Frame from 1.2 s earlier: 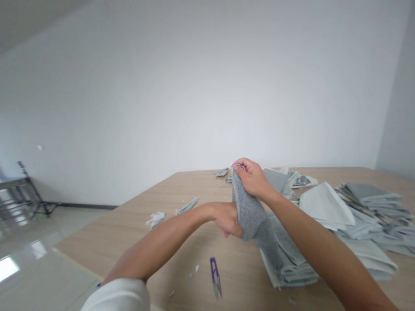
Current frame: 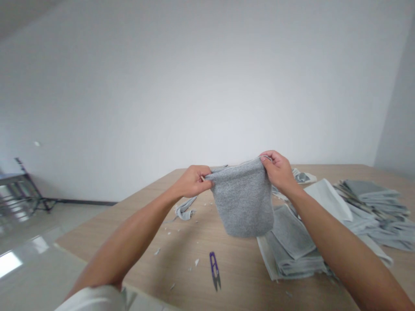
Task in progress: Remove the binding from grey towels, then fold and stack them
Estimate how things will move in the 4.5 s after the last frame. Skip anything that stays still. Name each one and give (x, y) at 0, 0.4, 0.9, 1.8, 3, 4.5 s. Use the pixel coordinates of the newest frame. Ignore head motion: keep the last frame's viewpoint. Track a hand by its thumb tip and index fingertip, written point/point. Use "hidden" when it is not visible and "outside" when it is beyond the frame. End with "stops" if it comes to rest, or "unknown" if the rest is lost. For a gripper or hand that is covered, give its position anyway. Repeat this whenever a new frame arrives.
small grey towel: (243, 199) (237, 206) (232, 202) (230, 192) (235, 225) (233, 225)
left hand: (210, 183)/(207, 186) (206, 174)/(205, 178) (205, 173)/(203, 175) (209, 162)/(208, 164) unknown
right hand: (262, 158)/(259, 158) (259, 163)/(258, 161) (256, 167)/(251, 163) (246, 155)/(244, 156) (248, 204)/(246, 205) unknown

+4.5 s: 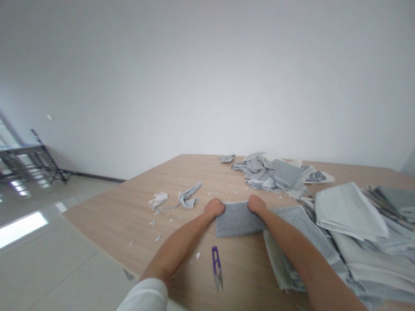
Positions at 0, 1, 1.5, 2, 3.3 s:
small grey towel: (238, 219) (236, 218) (235, 219) (242, 217) (248, 215)
left hand: (222, 207)/(219, 207) (225, 215)/(221, 219) (224, 213)/(221, 213) (237, 206)/(232, 199) (243, 206)/(242, 208)

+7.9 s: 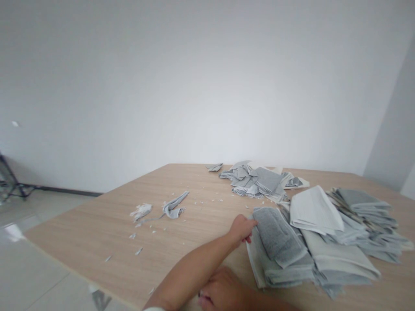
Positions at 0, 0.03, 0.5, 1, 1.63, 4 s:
left hand: (256, 223)/(253, 233) (255, 222)/(252, 232) (221, 217)/(219, 220) (211, 216)/(207, 219) (203, 212)/(202, 218) (210, 218)/(211, 219)
right hand: outside/(204, 304) outside/(204, 304) (203, 307)/(208, 302) (202, 307)/(208, 301) (204, 306)/(208, 301) (203, 270)/(209, 269)

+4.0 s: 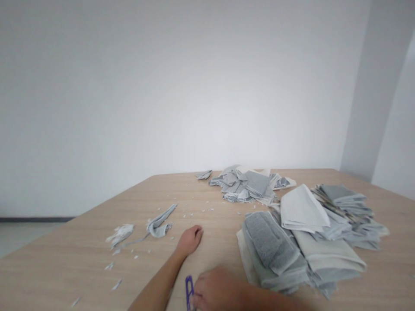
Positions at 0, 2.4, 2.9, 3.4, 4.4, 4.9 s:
large light grey towel: hidden (236, 185) (233, 184) (230, 184) (227, 181) (227, 180)

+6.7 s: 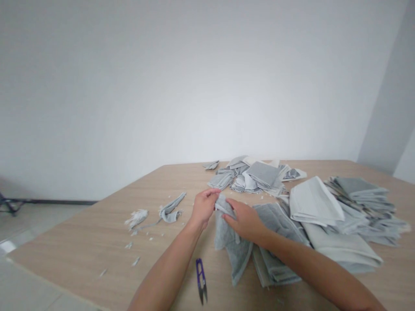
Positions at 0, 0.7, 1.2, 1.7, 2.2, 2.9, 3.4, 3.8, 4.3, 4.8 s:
large light grey towel: (233, 239) (233, 240) (233, 240) (232, 240) (229, 241) (229, 241) (227, 207) (218, 195) (205, 169) (203, 186)
left hand: (220, 195)/(222, 192) (224, 212)/(226, 207) (220, 214)/(218, 204) (198, 200)/(197, 193) (212, 205)/(212, 213) (210, 207)/(212, 203) (205, 190)/(206, 189) (183, 160)/(181, 159) (168, 131)/(167, 129) (160, 168)/(162, 168)
right hand: (225, 216)/(226, 202) (229, 211)/(226, 212) (230, 211)/(227, 215) (230, 213)/(228, 218) (227, 220)/(223, 223) (226, 215)/(223, 218) (232, 164)/(231, 164) (236, 148)/(240, 144) (235, 124)/(243, 125) (242, 172)/(245, 170)

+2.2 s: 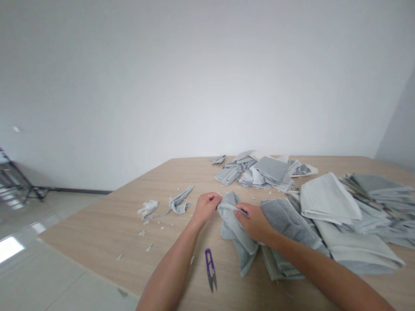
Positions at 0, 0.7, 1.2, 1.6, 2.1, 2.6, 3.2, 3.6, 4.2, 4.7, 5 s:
large light grey towel: (239, 233) (239, 233) (236, 200) (227, 188) (214, 162) (212, 179) (213, 211) (210, 173) (209, 189) (207, 179) (206, 198)
left hand: (220, 198)/(220, 205) (219, 200)/(221, 196) (214, 182)/(215, 182) (192, 153)/(190, 152) (177, 122)/(175, 121) (169, 160)/(172, 160) (170, 220)/(176, 220) (149, 143)/(150, 139) (174, 149)/(175, 148) (176, 149)/(176, 148) (173, 186)/(176, 184)
right hand: (236, 213)/(233, 216) (235, 208)/(232, 211) (242, 157)/(241, 157) (247, 141)/(251, 137) (246, 115)/(254, 117) (252, 165)/(255, 164) (260, 229)/(262, 230) (257, 132)/(260, 129) (243, 136)/(246, 136) (239, 140)/(241, 138) (239, 183)/(240, 181)

